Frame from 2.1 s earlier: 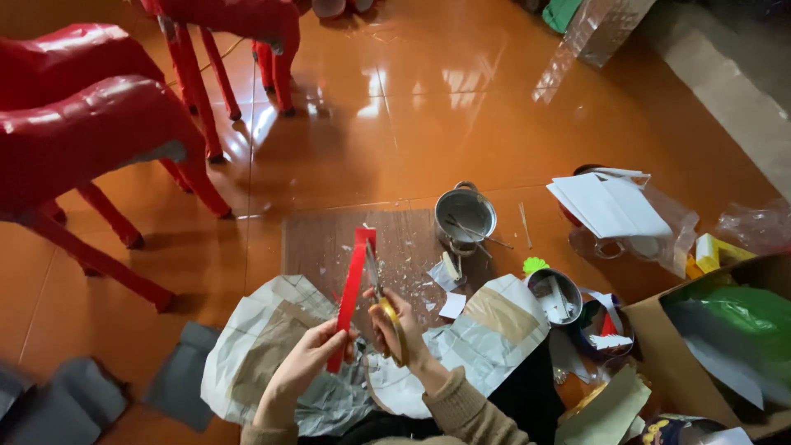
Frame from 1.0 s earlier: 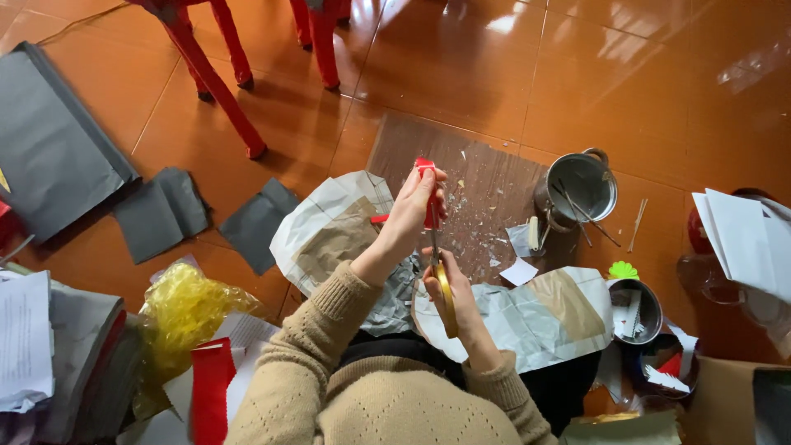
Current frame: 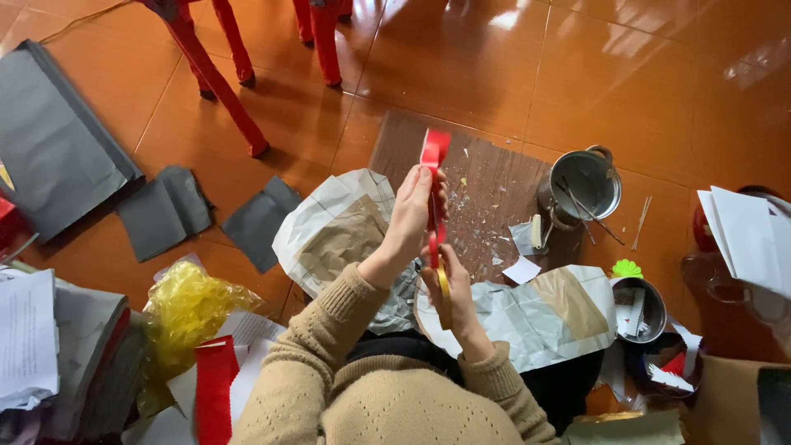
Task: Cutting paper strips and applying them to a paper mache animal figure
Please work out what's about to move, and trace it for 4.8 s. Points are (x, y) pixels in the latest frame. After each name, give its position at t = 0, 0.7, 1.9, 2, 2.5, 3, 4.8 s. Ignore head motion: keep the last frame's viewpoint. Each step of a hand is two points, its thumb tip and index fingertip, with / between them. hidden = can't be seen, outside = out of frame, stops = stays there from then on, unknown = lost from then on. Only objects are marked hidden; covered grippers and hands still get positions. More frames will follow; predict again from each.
gold-handled scissors: (440, 269) (439, 271) (441, 273) (441, 278) (437, 262) (414, 270) (490, 234)
narrow red paper strip: (434, 185) (432, 200) (430, 241) (426, 238) (213, 220) (242, 277) hidden
left hand: (427, 167)/(444, 177) (422, 167)/(438, 176) (431, 208)/(427, 203) (425, 209)/(422, 204) (213, 222)/(219, 206) (240, 259)/(243, 259) (343, 202)/(341, 197)
right hand: (420, 272)/(424, 254) (419, 270)/(424, 254) (423, 276)/(431, 255) (421, 282)/(432, 256) (422, 272)/(428, 243) (405, 290)/(412, 252) (487, 250)/(498, 231)

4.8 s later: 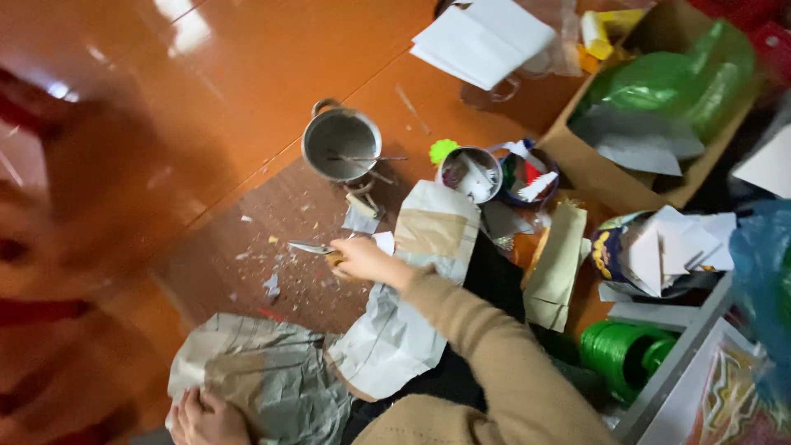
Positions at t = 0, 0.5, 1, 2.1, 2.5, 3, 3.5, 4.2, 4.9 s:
gold-handled scissors: (329, 253) (333, 245) (333, 245) (333, 245) (333, 245) (333, 245) (333, 245) (310, 318) (326, 373)
folded white paper sheet: (484, 41) (484, 41) outside (219, 405) (248, 421) outside (231, 419) (237, 404) (247, 392)
right hand: (339, 269)/(329, 247) (434, 123)/(428, 101) outside (247, 353)/(238, 333) (269, 389)/(279, 377) (214, 421)/(221, 400) (272, 349)/(277, 347) (319, 357)/(301, 321) (312, 398)/(318, 386)

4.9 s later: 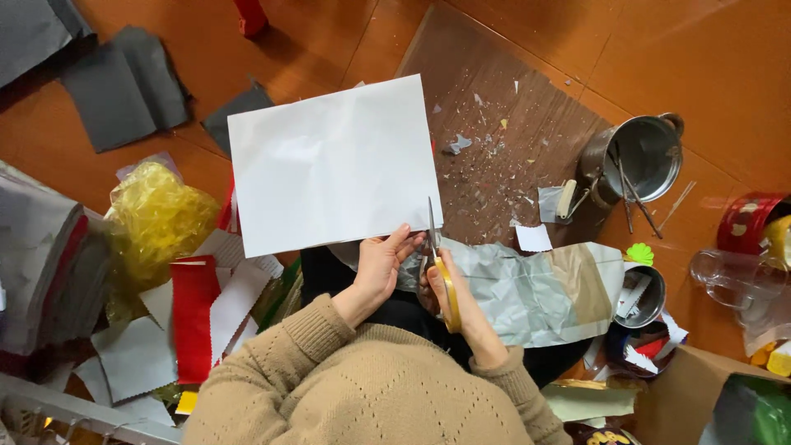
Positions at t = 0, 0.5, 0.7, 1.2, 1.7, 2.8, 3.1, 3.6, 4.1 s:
gold-handled scissors: (438, 262) (436, 263) (437, 257) (440, 250) (444, 234) (453, 196) (454, 179) (464, 219) (430, 257)
folded white paper sheet: (335, 166) (334, 165) (343, 168) (351, 174) (354, 182) (361, 182) (361, 180) (343, 165) (349, 164)
left hand: (410, 226)/(409, 227) (398, 220)/(396, 224) (397, 220)/(394, 223) (404, 221)/(397, 232) (406, 231)/(398, 239) (410, 233)/(400, 241) (411, 233)/(401, 238) (397, 203)/(392, 213) (407, 206)/(401, 217)
right hand: (428, 267)/(420, 258) (428, 264)/(421, 267) (433, 256)/(426, 254) (442, 237)/(423, 251) (435, 217)/(418, 233) (440, 181)/(431, 201) (446, 162)/(433, 183) (459, 211)/(447, 212) (420, 260)/(417, 251)

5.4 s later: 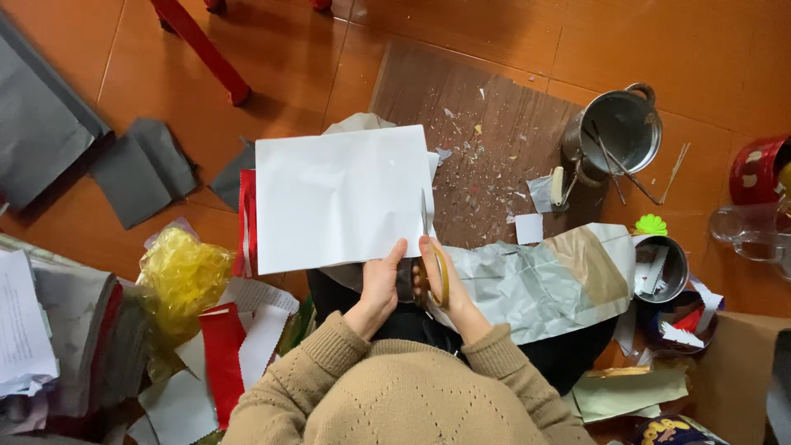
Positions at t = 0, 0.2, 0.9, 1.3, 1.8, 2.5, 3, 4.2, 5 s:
gold-handled scissors: (429, 245) (428, 247) (430, 222) (433, 210) (429, 199) (480, 194) (460, 217) stops
folded white paper sheet: (344, 199) (342, 198) (346, 210) (347, 212) (347, 211) (348, 194) (459, 165) (743, 231) (743, 231)
white paper strip: hidden hidden hidden hidden hidden (442, 196) (442, 196) (442, 196) (393, 219)
left hand: (402, 223)/(395, 238) (403, 221)/(396, 237) (409, 239)/(399, 251) (411, 243)/(402, 250) (414, 238)/(407, 256) (390, 229)/(369, 224) (466, 243)/(461, 195) (387, 160)/(385, 155) (400, 163)/(380, 168)
right hand: (421, 236)/(412, 256) (421, 235)/(414, 259) (421, 210)/(409, 230) (424, 197)/(415, 223) (423, 183)/(419, 209) (467, 194)/(479, 193) (610, 177)/(590, 154) (729, 287)/(728, 288) (448, 238)/(465, 199)

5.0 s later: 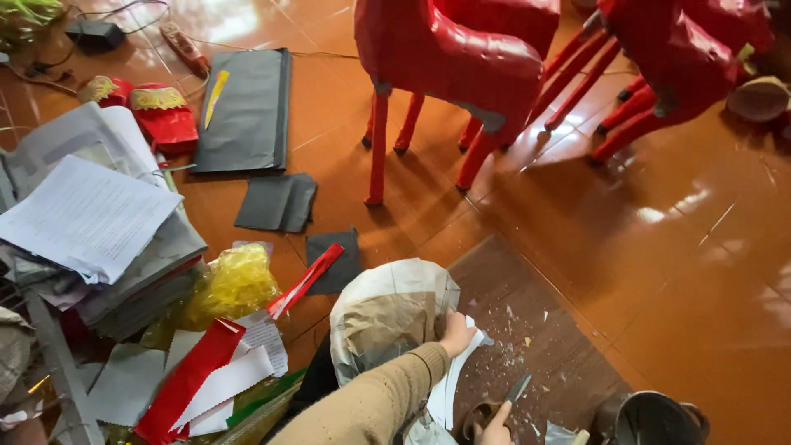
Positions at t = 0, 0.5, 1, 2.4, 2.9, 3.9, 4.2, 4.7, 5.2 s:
gold-handled scissors: (499, 412) (508, 398) outside outside outside (423, 408) (425, 403) (423, 400) (428, 391)
white paper strip: (455, 368) (454, 362) (480, 351) (456, 413) (507, 422) (455, 294) (454, 307) (443, 312) (446, 332)
left hand: (477, 327)/(457, 319) (481, 326)/(470, 330) (475, 338)/(483, 328) (457, 396)/(445, 417) (436, 400)/(429, 411) (450, 288)/(463, 303) (450, 292)/(463, 308) (445, 282)/(457, 299) (448, 290)/(459, 308)
right hand: (475, 426)/(512, 400) (486, 419)/(521, 392) outside/(509, 427) outside/(468, 423) (544, 419)/(576, 418) (397, 408)/(414, 390) (402, 400)/(412, 394) (397, 405)/(411, 399) (407, 385)/(419, 380)

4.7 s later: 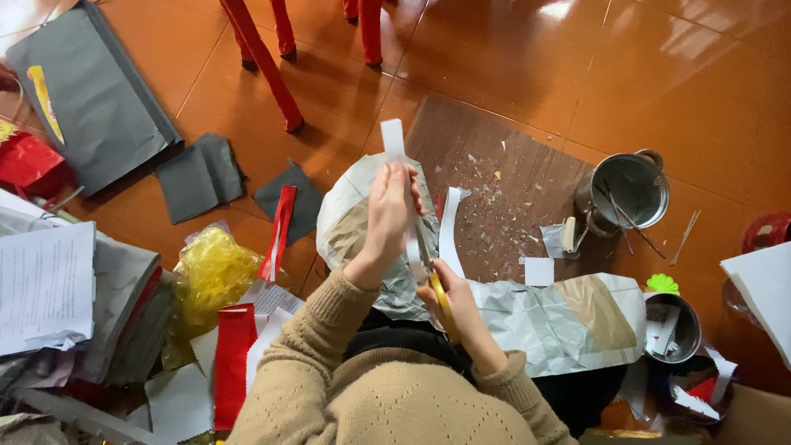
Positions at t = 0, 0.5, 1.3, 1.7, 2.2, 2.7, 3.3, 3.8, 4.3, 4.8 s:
gold-handled scissors: (431, 273) (432, 265) (433, 263) (438, 263) (454, 254) (429, 276) (425, 270) (429, 262) (435, 266) (429, 282)
white paper strip: (399, 179) (411, 195) (422, 249) (430, 222) (437, 174) (417, 175) (418, 153) (431, 152) (428, 172) (424, 247)
left hand: (396, 166)/(415, 175) (403, 172)/(421, 182) (422, 197)/(418, 199) (439, 222)/(434, 221) (416, 206)/(427, 222) (409, 175)/(428, 189) (409, 162)/(421, 178) (420, 168)/(429, 187) (416, 170)/(428, 184) (418, 175)/(438, 199)
right hand: (413, 289)/(422, 279) (412, 270)/(420, 261) (416, 269)/(424, 269) (418, 261)/(425, 266) (453, 256)/(434, 241) (411, 287)/(418, 262) (408, 279)/(422, 268) (416, 278)/(423, 260) (428, 269)/(430, 257) (418, 273)/(421, 256)

